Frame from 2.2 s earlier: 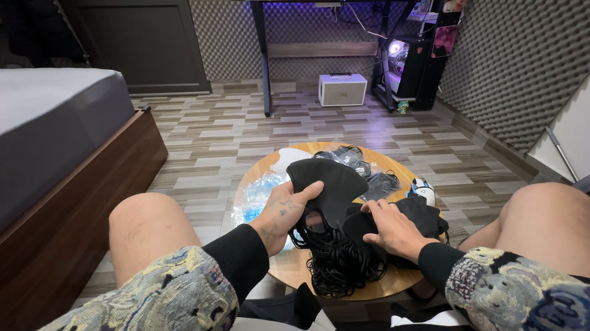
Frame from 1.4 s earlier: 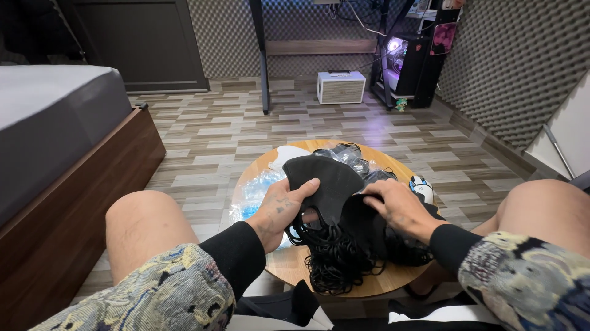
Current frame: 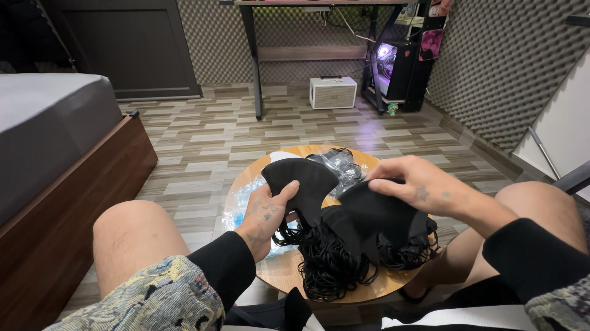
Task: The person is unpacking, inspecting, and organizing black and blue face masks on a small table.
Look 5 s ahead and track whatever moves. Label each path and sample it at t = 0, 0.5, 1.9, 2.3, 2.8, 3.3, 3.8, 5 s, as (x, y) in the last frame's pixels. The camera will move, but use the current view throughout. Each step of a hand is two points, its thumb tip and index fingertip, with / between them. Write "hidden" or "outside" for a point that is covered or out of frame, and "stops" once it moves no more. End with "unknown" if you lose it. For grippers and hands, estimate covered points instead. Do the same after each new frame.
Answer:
stack of black face masks: (302, 184) (309, 182) (332, 196) (327, 185) (314, 182) (312, 183) (309, 179) (311, 175)
black face mask: (371, 208) (331, 192) hidden hidden hidden hidden hidden hidden
black face mask: hidden hidden hidden (354, 230) (354, 230) (352, 230) (359, 211) (322, 185)
left hand: (302, 176)/(301, 185) (325, 177)/(328, 185) (304, 156)/(315, 159) (328, 184)/(326, 194) (311, 180)/(309, 188) (308, 182)/(308, 189) (306, 179)/(306, 187) (318, 175)/(317, 187)
right hand: (371, 182)/(365, 185) (332, 166)/(338, 161) (340, 172)/(333, 185) (345, 158)/(338, 170) (362, 242)/(356, 214) (361, 221)/(363, 213) (369, 191)/(362, 187) (332, 169)/(337, 164)

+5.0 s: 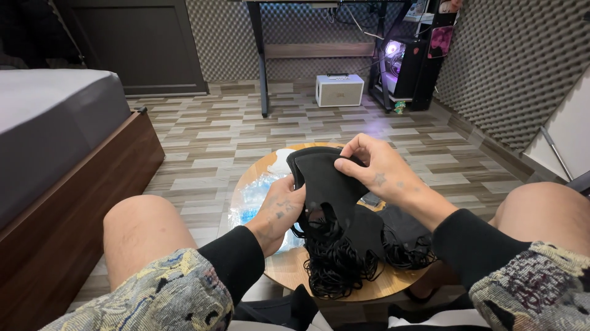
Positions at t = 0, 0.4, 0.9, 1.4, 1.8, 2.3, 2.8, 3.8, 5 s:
stack of black face masks: (318, 173) (329, 180) (337, 191) (333, 192) (334, 192) (330, 191) (328, 189) (317, 182) (320, 184)
black face mask: hidden hidden hidden hidden hidden (357, 233) (357, 233) (382, 195) (332, 191)
left hand: (325, 172)/(324, 185) (325, 167)/(325, 172) (311, 153)/(310, 153) (308, 153)/(317, 160) (330, 183)/(317, 181) (322, 184)/(311, 176) (320, 184)/(309, 175) (311, 177)/(303, 180) (326, 173)/(323, 181)
right hand: (339, 167)/(344, 161) (345, 158)/(349, 153) (355, 172)/(348, 170) (352, 175)/(342, 180) (360, 164)/(346, 175) (362, 243)/(357, 213) (359, 232)/(362, 214) (387, 175)/(383, 171) (335, 174)/(343, 169)

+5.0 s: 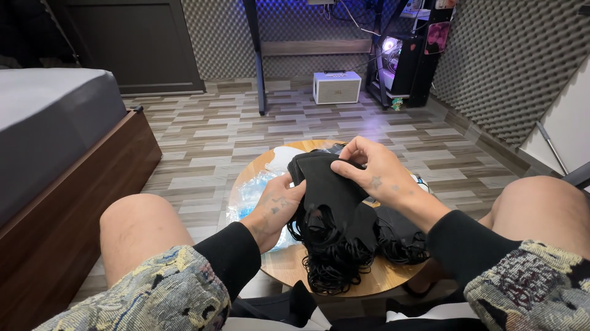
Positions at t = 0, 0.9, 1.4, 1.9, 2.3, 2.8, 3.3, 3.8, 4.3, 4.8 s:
stack of black face masks: (318, 179) (338, 180) (333, 187) (332, 189) (314, 179) (312, 178) (312, 180) (311, 181) (301, 174) (314, 174)
black face mask: hidden hidden hidden hidden (352, 221) (352, 221) (357, 220) (364, 195) (364, 199) (331, 185)
left hand: (325, 169)/(321, 177) (307, 141)/(313, 144) (300, 144)/(317, 149) (329, 179)/(323, 186) (311, 171)/(305, 176) (307, 172)/(300, 175) (309, 172)/(302, 176) (310, 173)/(302, 177) (302, 165)/(296, 173) (328, 170)/(323, 173)
right hand: (334, 169)/(341, 165) (352, 160)/(345, 168) (345, 167)/(332, 173) (346, 160)/(337, 168) (363, 229)/(363, 211) (358, 236)/(356, 203) (363, 211)/(367, 203) (373, 182)/(369, 178) (368, 179)/(360, 182) (338, 168)/(344, 159)

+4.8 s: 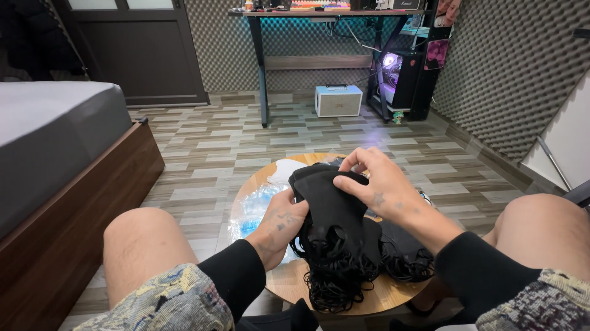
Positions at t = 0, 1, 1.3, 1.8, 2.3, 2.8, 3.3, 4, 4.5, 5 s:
stack of black face masks: (315, 188) (337, 203) (337, 201) (344, 198) (368, 197) (372, 200) (368, 200) (371, 199) (345, 189) (349, 199)
clear plastic bag: hidden hidden hidden hidden (270, 231) (270, 231) (266, 230) (274, 211) (298, 159) (300, 188)
left hand: (329, 186)/(323, 187) (311, 162)/(319, 161) (309, 161)/(321, 163) (335, 192)/(324, 188) (283, 199)/(267, 204) (259, 232)/(243, 234) (258, 256)/(237, 256) (260, 201)/(253, 204) (290, 164)/(287, 151) (292, 166)/(290, 171)
right hand: (339, 182)/(344, 174) (351, 182)/(342, 185) (351, 177)/(340, 182) (357, 175)/(354, 171) (375, 196)/(375, 203) (380, 199)/(377, 206) (378, 199)/(374, 205) (383, 196)/(379, 204) (363, 186)/(351, 200) (356, 192)/(354, 195)

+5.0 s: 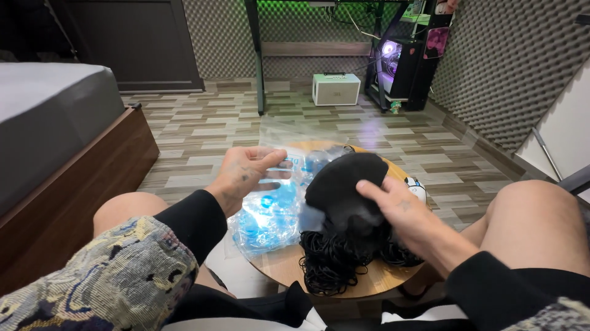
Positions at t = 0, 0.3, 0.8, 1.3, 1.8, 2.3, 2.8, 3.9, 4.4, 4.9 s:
stack of black face masks: (347, 187) (366, 140) (358, 140) (347, 150) (336, 184) (330, 191) (337, 179) (313, 161) (310, 171) (321, 168)
clear plastic bag: (300, 170) (311, 179) (311, 178) (314, 200) (309, 194) (314, 196) (330, 177) (314, 154) (316, 165) (317, 157)
left hand: (290, 152)/(287, 157) (305, 167)/(301, 166) (311, 170)/(305, 163) (328, 178)/(323, 167) (326, 177)/(321, 168) (325, 140)/(288, 99) (334, 169)/(329, 166) (326, 150)/(311, 152) (321, 160)/(309, 163) (314, 160)/(313, 155)
right hand: (354, 179)/(352, 183) (373, 136)/(370, 132) (363, 133)/(358, 129) (345, 144)/(337, 144) (346, 178)/(336, 178) (344, 181)/(334, 184) (360, 176)/(365, 188) (375, 137)/(367, 149) (360, 167)/(359, 176) (340, 199)/(327, 203)

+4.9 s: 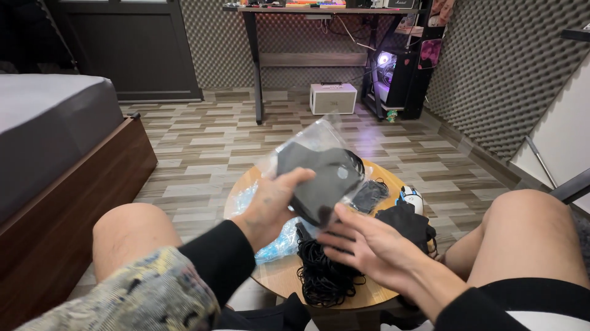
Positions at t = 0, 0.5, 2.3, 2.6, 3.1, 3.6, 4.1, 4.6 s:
stack of black face masks: (318, 178) (338, 156) hidden hidden hidden hidden hidden hidden
clear plastic bag: (313, 170) (326, 149) hidden hidden hidden hidden hidden hidden
left hand: (311, 170)/(310, 165) (337, 182)/(330, 174) (331, 183)/(326, 182) (327, 183)/(325, 183) (331, 184)/(325, 183) (322, 180)/(322, 181) (316, 179)/(312, 178) (314, 184)/(312, 182)
right hand: (337, 208)/(324, 212) (380, 164)/(369, 174) unknown

